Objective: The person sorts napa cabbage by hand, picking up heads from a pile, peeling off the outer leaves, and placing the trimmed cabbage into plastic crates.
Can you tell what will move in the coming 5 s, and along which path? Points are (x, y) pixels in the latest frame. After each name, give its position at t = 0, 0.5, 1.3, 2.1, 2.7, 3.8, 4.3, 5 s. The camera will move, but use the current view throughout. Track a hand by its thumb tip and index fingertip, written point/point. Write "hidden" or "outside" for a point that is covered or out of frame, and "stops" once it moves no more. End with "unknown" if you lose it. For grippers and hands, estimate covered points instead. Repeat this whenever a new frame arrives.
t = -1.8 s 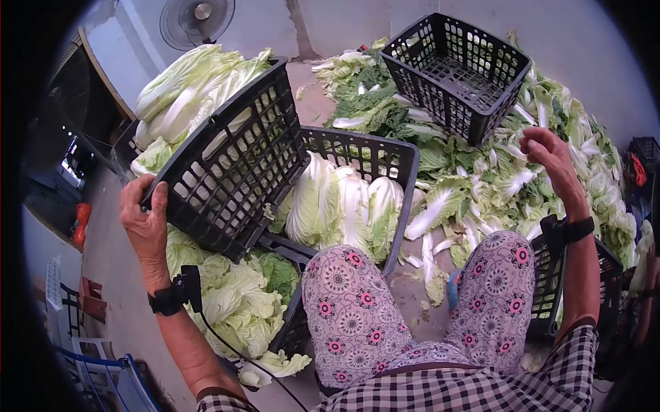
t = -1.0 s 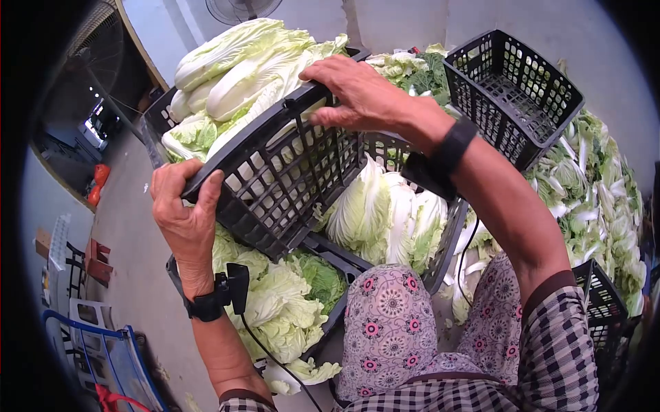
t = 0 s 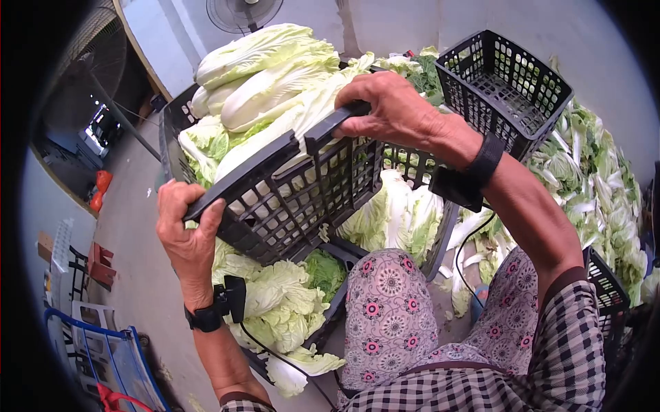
black plastic crate with cracked rim: (276, 165) (270, 166) (288, 156) (300, 147) (339, 135) (395, 152) (392, 158) (386, 162)
left hand: (222, 203)/(200, 202) (211, 220)/(190, 217) (222, 191)/(200, 195) (261, 165)/(236, 163) (375, 134)/(360, 122) (457, 186)/(449, 173) (488, 205)/(485, 190) (341, 77)/(321, 47)
right hand: (339, 133)/(338, 107) (327, 123)/(320, 107) (382, 115)/(387, 93) (398, 92)/(392, 90) (427, 68)/(420, 70) (484, 87)/(475, 91) (494, 92)/(485, 93) (499, 127)/(483, 111)

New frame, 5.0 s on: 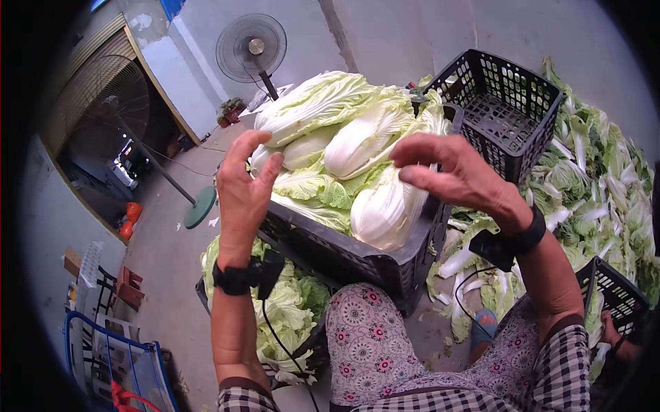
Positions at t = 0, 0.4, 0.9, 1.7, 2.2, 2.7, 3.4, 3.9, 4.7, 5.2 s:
large napa cabbage head: (311, 106) (315, 105) (313, 108) (382, 142) (392, 101) (529, 159) (635, 115) (651, 191) (620, 338) (593, 331)
left hand: (281, 158)/(266, 138) (273, 120)/(257, 115) (263, 109)/(267, 120) (321, 163)/(325, 154) (348, 179)/(332, 126) (372, 107)/(456, 111) (472, 57)/(537, 128) (483, 239)/(486, 232) (412, 236)/(411, 223) (421, 249)/(422, 229)
right hand: (409, 172)/(401, 158) (398, 181)/(394, 169) (397, 176)/(395, 167) (397, 227)/(397, 209) (404, 183)/(402, 142) (586, 275)/(621, 131) (590, 153)/(609, 95) unknown

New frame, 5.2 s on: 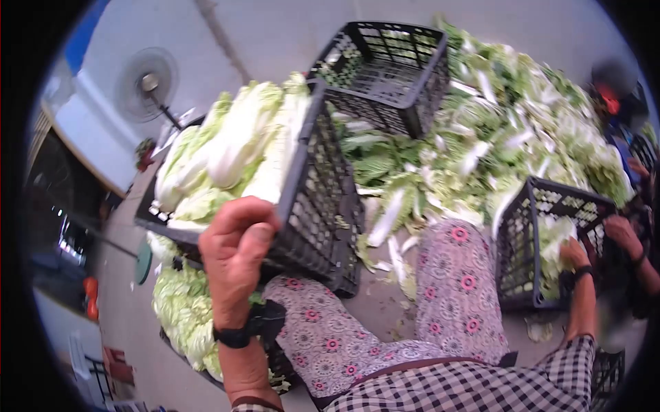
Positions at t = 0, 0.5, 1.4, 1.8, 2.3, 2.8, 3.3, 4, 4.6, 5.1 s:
large napa cabbage head: (557, 245) (561, 246) (576, 252) (576, 252) hidden hidden hidden hidden hidden hidden
napa cabbage head: (242, 134) (242, 134) (248, 126) (229, 136) (218, 80) (405, 184) (390, 256) (406, 199) (578, 179) (567, 241)
left hand: (268, 225)/(266, 206) (235, 219)/(240, 202) (237, 167)/(220, 138) (180, 145)/(190, 149) (147, 128)/(186, 120) (331, 190)/(369, 192) (318, 216)/(362, 222) (410, 252)/(395, 220) (382, 297)/(386, 266) (371, 298)/(375, 273)
right hand: (561, 246)/(561, 240) (491, 179)/(485, 152) (421, 252)/(405, 228) (424, 246)/(409, 222) (438, 201)/(460, 119) (489, 209)/(494, 112) (445, 265)/(418, 191) (415, 255)/(405, 211) (582, 193)/(580, 182) (570, 243)/(579, 233)

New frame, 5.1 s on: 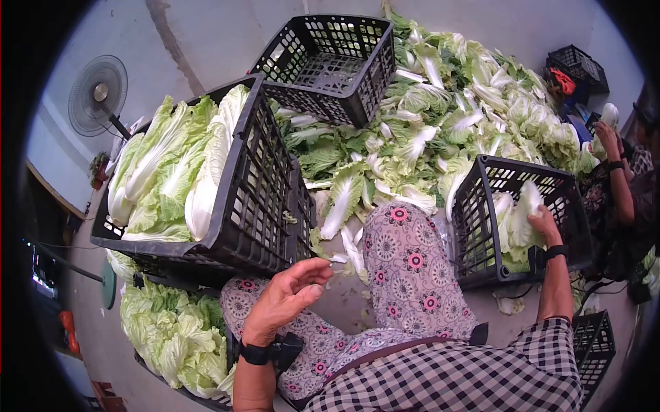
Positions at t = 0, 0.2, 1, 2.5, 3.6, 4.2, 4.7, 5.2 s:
napa cabbage head: (526, 214) (507, 221) (515, 226) (515, 226) hidden hidden hidden hidden
napa cabbage head: (155, 152) (155, 152) (155, 152) (153, 145) (461, 211) (371, 177) (574, 173) (536, 189)
left hand: (324, 291)/(326, 264) (319, 296)/(322, 268) (115, 247)/(119, 225) (137, 180)/(127, 182) (387, 231)/(526, 152) (382, 243)/(353, 202) (361, 269)/(355, 240) (337, 279)/(339, 257)
right hand: (530, 216)/(539, 206) (510, 223)/(512, 212) (372, 231)/(364, 203) (357, 227)/(345, 209) (419, 244)/(425, 111) (394, 227)/(383, 159) (539, 164)/(519, 146) (552, 177)/(542, 169)

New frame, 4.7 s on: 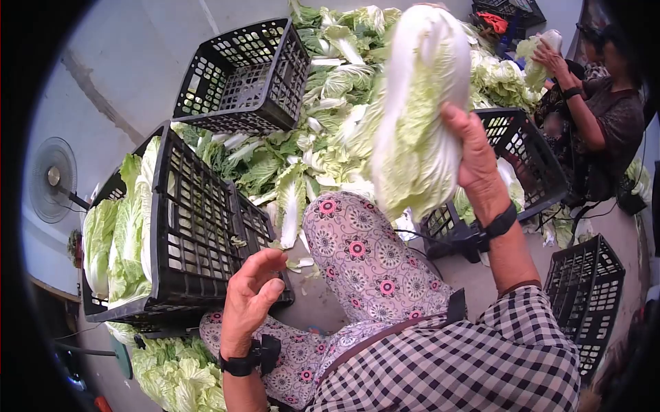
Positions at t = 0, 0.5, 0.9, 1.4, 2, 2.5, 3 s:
napa cabbage head: (423, 108) (461, 138) (443, 153) (472, 177) stops
left hand: (284, 282)/(278, 253) (274, 294)/(274, 272) (269, 297)/(270, 273) (165, 340)/(156, 313) (144, 271)/(145, 281) (166, 273)/(154, 274) (164, 266)/(155, 262)
right hand: (449, 109)/(425, 98) (491, 117)/(479, 112) (462, 149)/(463, 149) (462, 115)/(460, 107) (340, 139)/(331, 128) (332, 169)/(326, 161) (332, 181)/(326, 172)

